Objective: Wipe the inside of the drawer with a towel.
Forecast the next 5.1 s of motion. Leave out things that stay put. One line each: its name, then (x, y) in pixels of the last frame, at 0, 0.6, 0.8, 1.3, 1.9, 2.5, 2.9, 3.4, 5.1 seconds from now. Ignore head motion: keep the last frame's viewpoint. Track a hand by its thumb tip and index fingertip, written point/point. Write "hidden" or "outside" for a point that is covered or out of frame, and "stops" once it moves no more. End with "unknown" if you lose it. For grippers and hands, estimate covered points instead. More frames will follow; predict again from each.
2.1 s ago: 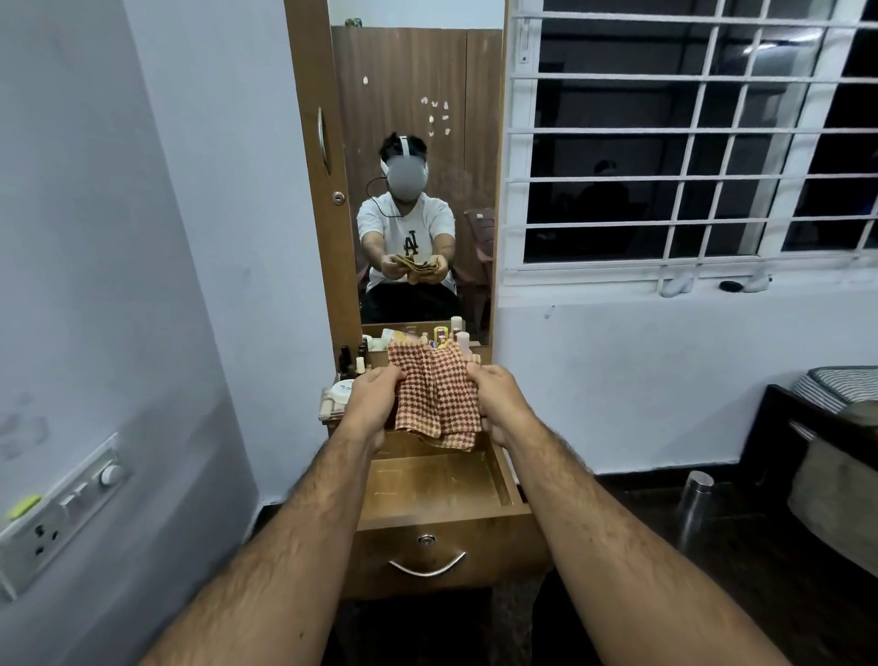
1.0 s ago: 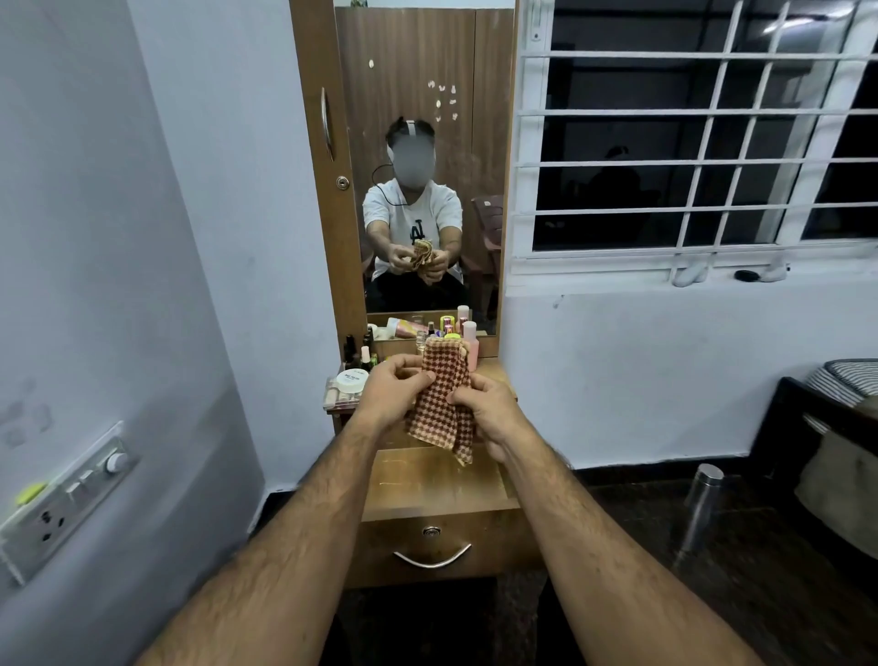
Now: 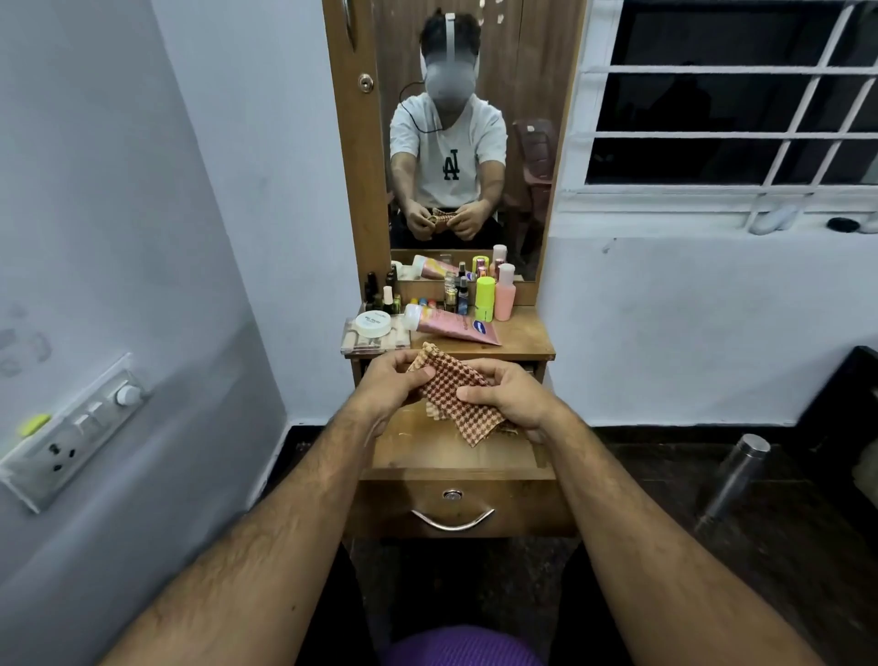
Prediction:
red and beige checkered towel: (458, 393) (433, 418) (423, 420) (382, 406) (386, 415) (385, 432) (379, 470) (378, 460) (386, 465)
left hand: (430, 373)/(433, 361) (355, 417)/(352, 420) (370, 426)/(360, 408) (372, 422)/(359, 413) (369, 422)/(360, 413) (358, 416)/(359, 414) (352, 412)/(353, 415) (352, 407)/(353, 419) (343, 406)/(347, 419)
right hand: (456, 398)/(448, 371) (436, 408)/(435, 404) (424, 413)/(430, 406) (382, 403)/(384, 391) (386, 415)/(376, 402) (378, 427)/(373, 414) (377, 464)/(367, 469) (386, 459)/(363, 460) (399, 461)/(374, 471)

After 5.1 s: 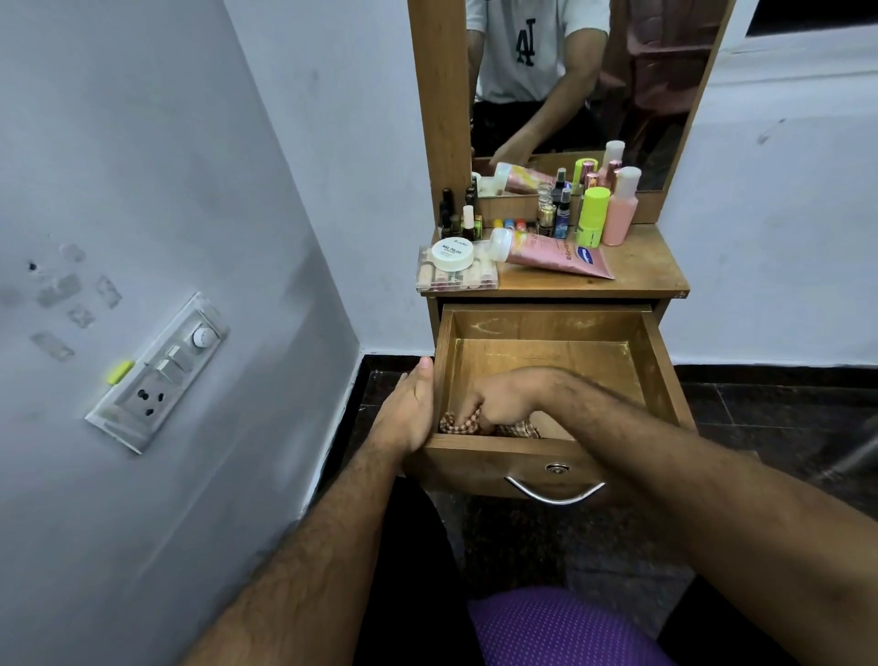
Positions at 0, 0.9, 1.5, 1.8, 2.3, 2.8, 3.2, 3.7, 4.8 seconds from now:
red and beige checkered towel: (475, 423) (512, 423) (580, 432) (581, 426) (599, 356) (665, 399) (663, 404) (659, 397) (636, 423)
left hand: (425, 357)/(427, 366) (499, 383)/(473, 358) (508, 395)/(477, 364) (520, 385)/(499, 355) (559, 386)/(523, 368) (558, 386)/(521, 369) (559, 387)/(521, 371) (562, 390)/(523, 375) (564, 393)/(523, 381)
right hand: (491, 421)/(460, 427) (530, 428)/(495, 449) (590, 427)/(583, 450) (599, 427)/(577, 446) (614, 368)/(618, 358) (669, 428)/(656, 419) (663, 435)/(654, 422) (651, 414)/(638, 394) (639, 418)/(651, 408)

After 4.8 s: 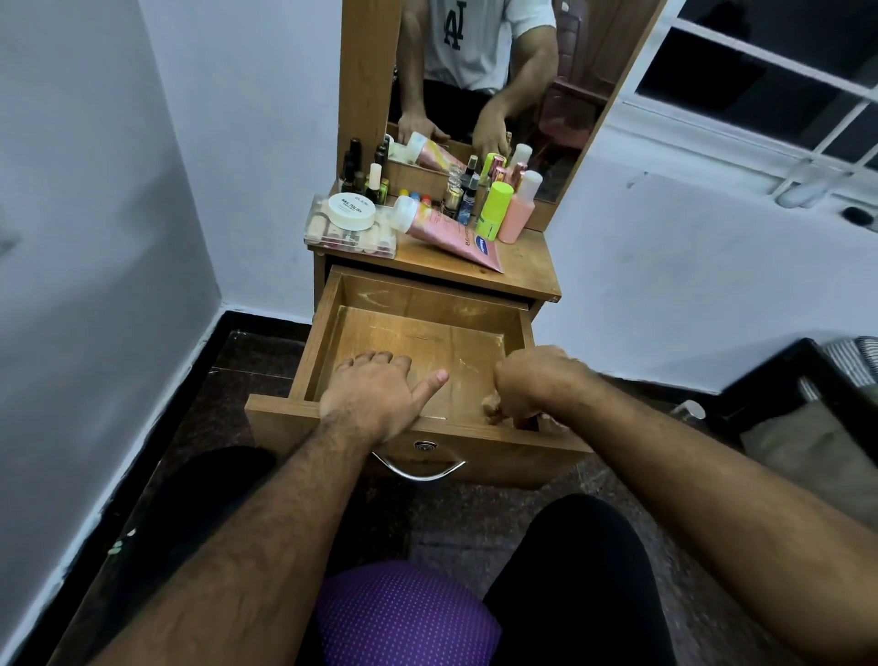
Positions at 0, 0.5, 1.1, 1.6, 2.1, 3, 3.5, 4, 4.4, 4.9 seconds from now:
red and beige checkered towel: (502, 408) (514, 328) (500, 387) (503, 378) (466, 363) (443, 342) (447, 333) (453, 338) (471, 335) (411, 333)
left hand: (445, 372)/(405, 357) (444, 371)/(405, 359) (438, 361)/(408, 354) (434, 356)/(412, 339) (382, 348)/(353, 320) (377, 350)/(352, 321) stops
right hand: (505, 404)/(517, 396) (513, 349)/(511, 321) (496, 387)/(512, 385) (496, 367)/(511, 372) (472, 369)/(475, 361) (470, 316)/(473, 318) (470, 314)/(476, 321) (470, 317)/(475, 311) (487, 319)/(499, 308) (426, 312)/(425, 299)

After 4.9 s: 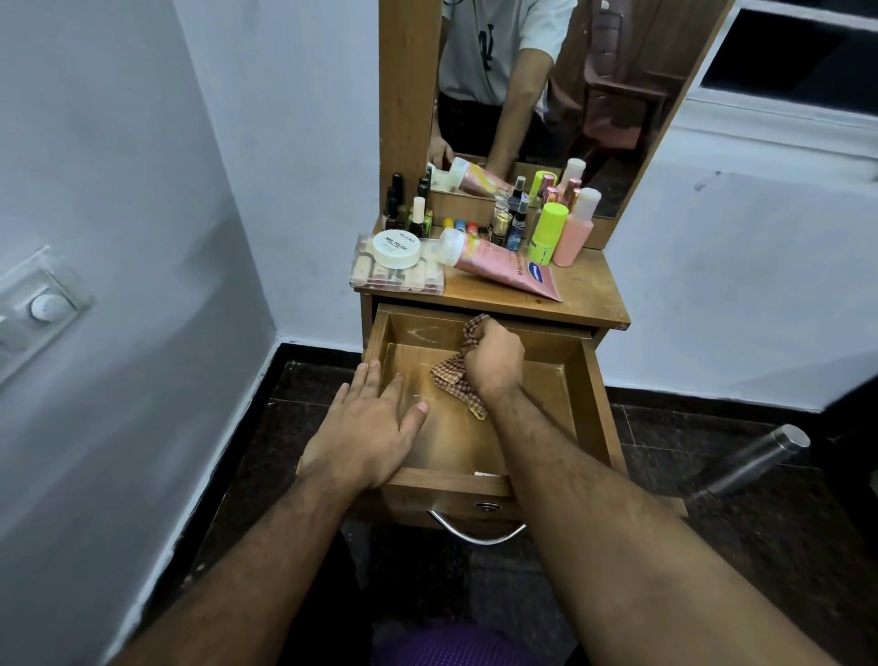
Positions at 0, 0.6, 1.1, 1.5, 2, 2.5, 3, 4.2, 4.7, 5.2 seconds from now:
red and beige checkered towel: (462, 371) (420, 347) (406, 328) (442, 377) (401, 357) (458, 371) (445, 395) (513, 390) (505, 446) (414, 384)
left hand: (423, 397)/(400, 365) (407, 394)/(387, 358) (402, 393)/(380, 353) (399, 396)/(376, 355) (395, 392)/(375, 350) (395, 395)/(376, 357) (394, 393)/(381, 358) (395, 396)/(382, 361) (398, 386)/(380, 350) (375, 399)/(367, 359)
right hand: (478, 347)/(476, 333) (424, 364)/(412, 344) (414, 357)/(399, 333) (431, 368)/(434, 372) (407, 374)/(399, 360) (472, 387)/(467, 372) (451, 392)/(431, 380) (517, 394)/(496, 373) (510, 442)/(485, 430) (424, 386)/(400, 357)

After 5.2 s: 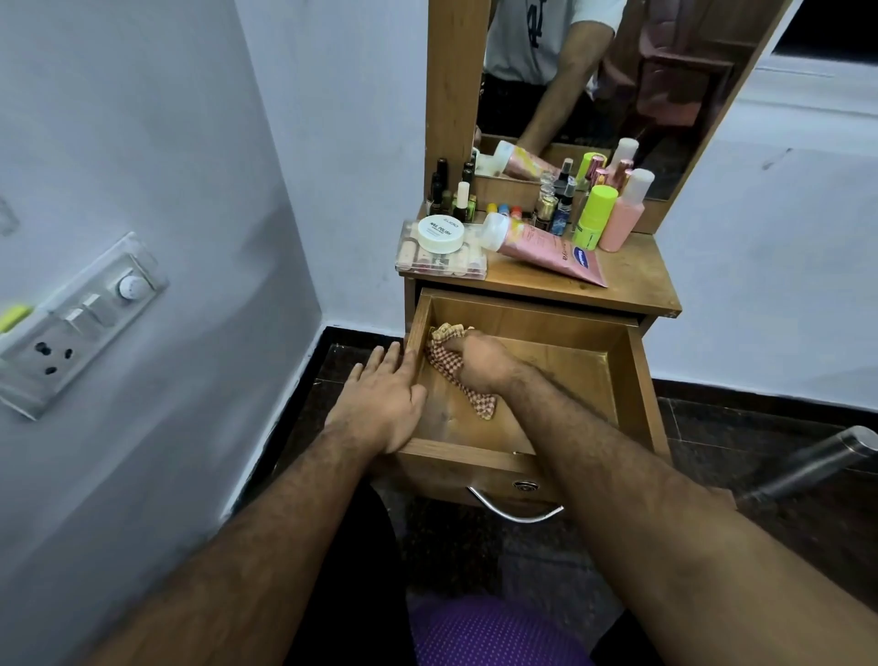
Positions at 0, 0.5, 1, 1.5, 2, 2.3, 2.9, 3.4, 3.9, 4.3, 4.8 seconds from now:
red and beige checkered towel: (454, 367) (510, 435) (458, 406) (480, 431) (532, 439) (573, 409) (571, 388) (568, 428) (499, 430) (573, 449) (593, 453)
left hand: (418, 379)/(411, 340) (417, 379)/(409, 341) (423, 378)/(412, 339) (422, 380)/(413, 338) (493, 384)/(463, 342) (495, 387)/(462, 347) (493, 388)/(460, 349) (493, 389)/(459, 352) (490, 384)/(461, 350) stops
right hand: (464, 369)/(441, 340) (513, 433)/(481, 442) (458, 395)/(433, 380) (504, 434)/(474, 450) (562, 443)/(546, 459) (574, 394)/(559, 392) (577, 384)/(576, 378) (596, 453)/(592, 444) (508, 440)/(477, 448) (605, 447)/(579, 451) (629, 447)/(620, 448)

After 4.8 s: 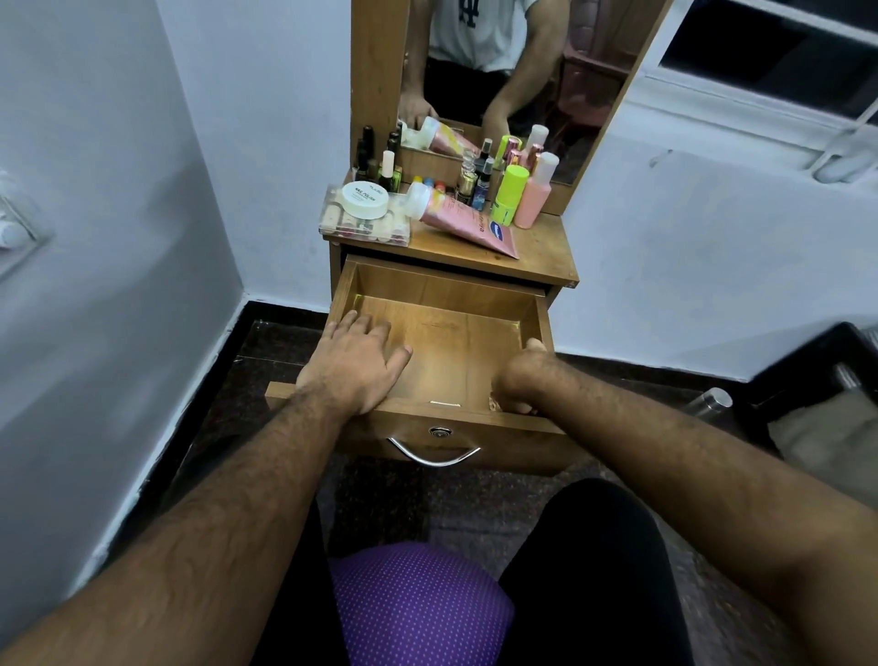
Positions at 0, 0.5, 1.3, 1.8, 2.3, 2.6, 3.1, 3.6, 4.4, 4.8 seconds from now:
red and beige checkered towel: (502, 404) (544, 400) (513, 318) (546, 313) (533, 328) (534, 328) (530, 315) (542, 311) (569, 234) (559, 228)
left hand: (406, 341)/(384, 318) (398, 340)/(391, 315) (515, 280)/(515, 302) (501, 256)/(520, 299) (494, 279)/(446, 278) (486, 264)/(491, 293) (519, 271)/(548, 295) (538, 280)/(550, 290) (569, 242)/(571, 227) (547, 257)/(561, 236)
right hand: (531, 396)/(525, 399) (538, 382)/(531, 378) (532, 327)/(560, 293) (559, 310)/(546, 303) (558, 329)/(537, 309) (553, 322)/(535, 301) (538, 307)/(538, 296) (538, 323)/(526, 318) (568, 248)/(571, 258) (565, 230)/(567, 245)

